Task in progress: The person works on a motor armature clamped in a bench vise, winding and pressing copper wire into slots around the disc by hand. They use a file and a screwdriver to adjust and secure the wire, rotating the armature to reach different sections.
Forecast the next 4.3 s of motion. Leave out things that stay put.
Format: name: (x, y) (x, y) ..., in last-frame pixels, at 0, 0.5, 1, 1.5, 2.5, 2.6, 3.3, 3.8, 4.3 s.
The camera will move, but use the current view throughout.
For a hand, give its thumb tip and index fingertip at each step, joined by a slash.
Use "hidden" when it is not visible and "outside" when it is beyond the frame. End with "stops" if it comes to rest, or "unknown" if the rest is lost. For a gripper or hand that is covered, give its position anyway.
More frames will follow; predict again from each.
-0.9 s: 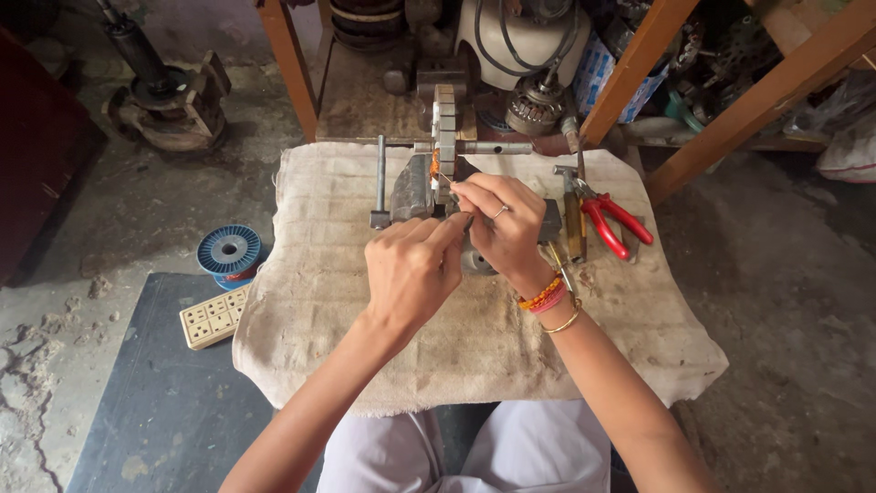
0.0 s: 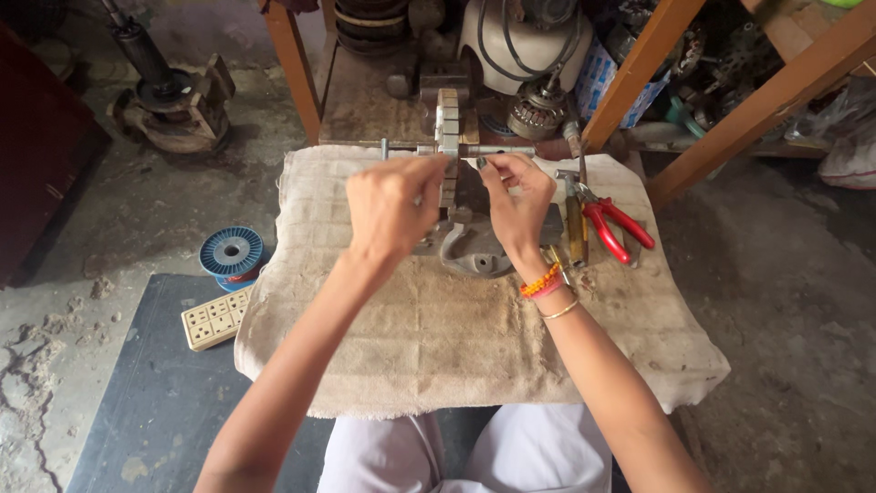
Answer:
thin copper wire: (467, 160) (431, 158) (447, 201) (471, 179) (445, 198) (443, 205) (474, 178) (454, 157) (442, 197)
left hand: (432, 163)/(447, 158) (382, 168)/(384, 157) (442, 232)/(450, 218) (462, 217)/(470, 209) (412, 234)/(424, 227) (436, 242)/(446, 234) (468, 235)/(476, 227) (405, 153)/(408, 137) (410, 243)/(418, 230)
right hand: (487, 165)/(485, 160) (471, 164)/(466, 158) (455, 200)/(450, 190) (480, 179)/(478, 172) (470, 193)/(463, 182) (455, 206)/(445, 194) (480, 185)/(477, 175) (478, 160)/(475, 155) (463, 198)/(456, 186)

